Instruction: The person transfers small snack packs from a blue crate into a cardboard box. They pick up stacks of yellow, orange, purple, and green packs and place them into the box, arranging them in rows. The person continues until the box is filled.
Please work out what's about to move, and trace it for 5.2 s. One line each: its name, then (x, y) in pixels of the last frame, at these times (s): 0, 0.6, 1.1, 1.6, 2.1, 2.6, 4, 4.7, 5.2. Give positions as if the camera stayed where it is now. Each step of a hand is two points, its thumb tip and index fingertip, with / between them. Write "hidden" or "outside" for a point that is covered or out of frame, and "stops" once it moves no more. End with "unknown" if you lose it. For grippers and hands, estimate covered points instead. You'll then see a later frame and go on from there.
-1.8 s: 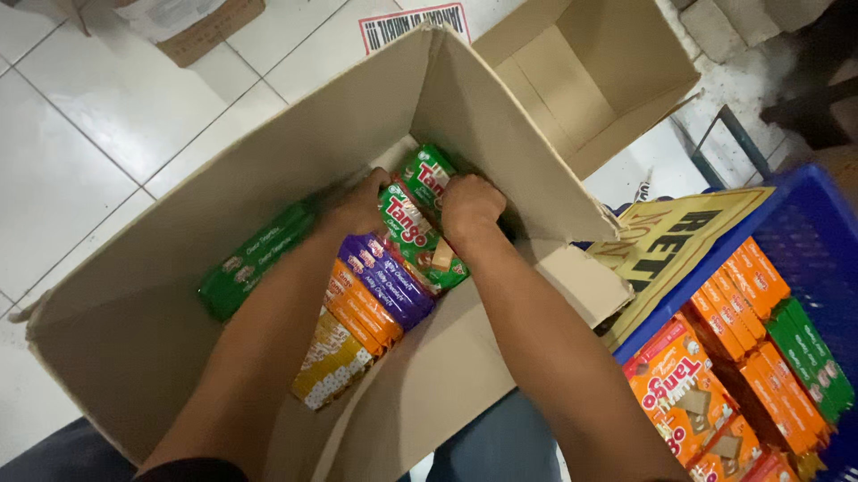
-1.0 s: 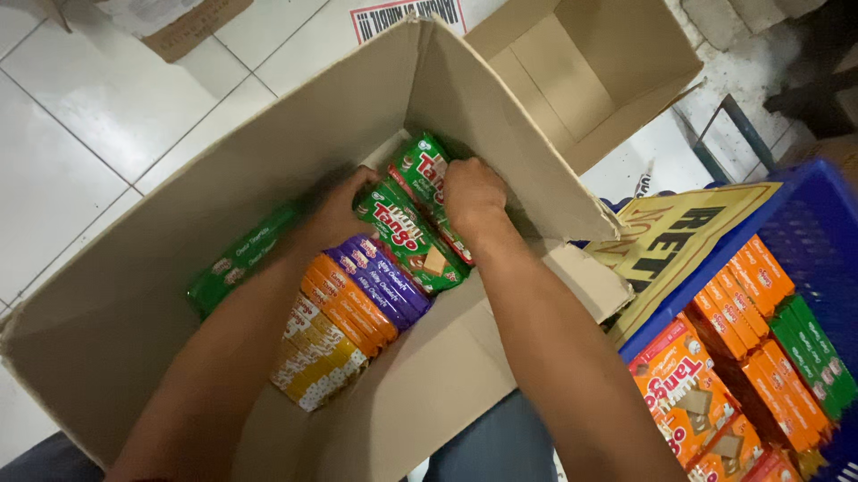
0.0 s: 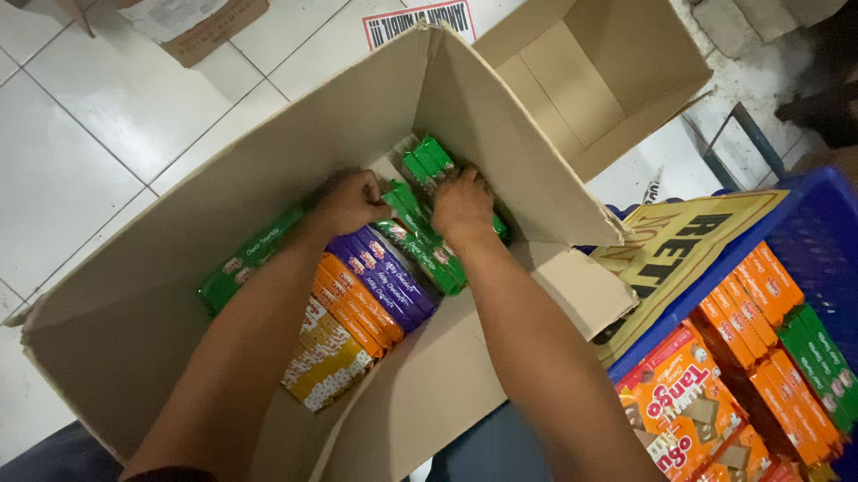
stack of green wafer packs: (424, 241) (419, 246) (404, 254) (409, 262) stops
stack of green wafer packs: (437, 177) (428, 192) (427, 216) (441, 231) stops
stack of orange wafer packs: (735, 321) (735, 321) (735, 321) (735, 321) (735, 321) (735, 321) (735, 321) (735, 321) (715, 304)
left hand: (392, 213)/(375, 201) (392, 217)/(390, 183) (353, 228)/(367, 197) (84, 438)/outside (55, 438)/outside (69, 433)/outside outside/(647, 470) outside/(648, 477) outside/(633, 456)
right hand: (439, 202)/(457, 180) (440, 236)/(453, 179) (429, 246)/(443, 194) (455, 233)/(460, 179) (380, 304)/(344, 254) (355, 344)/(348, 317) outside/(797, 479) (759, 417)/(772, 396) (705, 349)/(758, 316)

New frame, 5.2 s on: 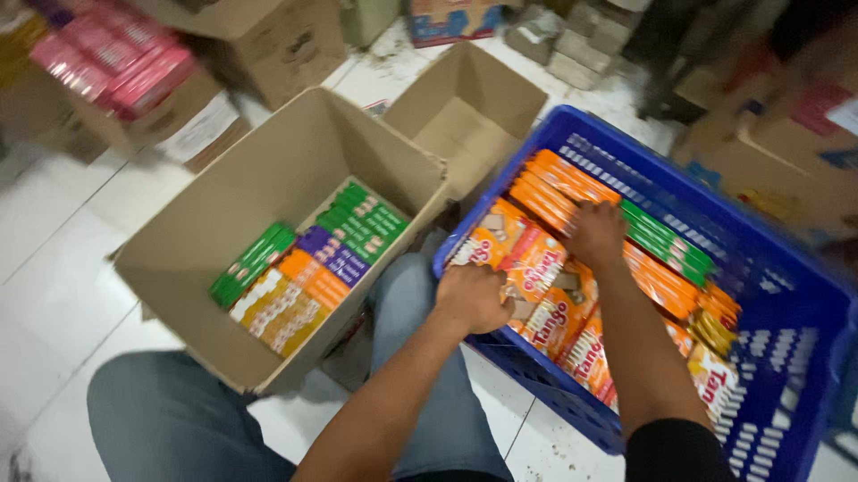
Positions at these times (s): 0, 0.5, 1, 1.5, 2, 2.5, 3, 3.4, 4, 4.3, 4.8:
stack of orange wafer packs: (550, 205) (585, 189) (311, 154) (241, 162) (328, 144) (314, 146) (343, 145) (335, 157) (343, 156) stops
left hand: (511, 301)/(499, 288) (457, 318)/(464, 297) (187, 279)/(182, 265) (242, 185)/(197, 149) (335, 159)/(303, 137) (324, 162)/(291, 139) (343, 157)/(317, 132) (343, 173)/(311, 148) (349, 187)/(346, 178) (354, 214)/(342, 202) (346, 218)/(331, 209)
right hand: (562, 241)/(585, 208) (603, 229)/(632, 184) (360, 172)/(333, 113) (290, 180)/(270, 130) (359, 159)/(345, 131) (377, 222)/(376, 201) (378, 208)/(389, 208) (385, 220)/(387, 203) (389, 214)/(387, 198) (402, 224)/(418, 219) (414, 225)/(403, 210)

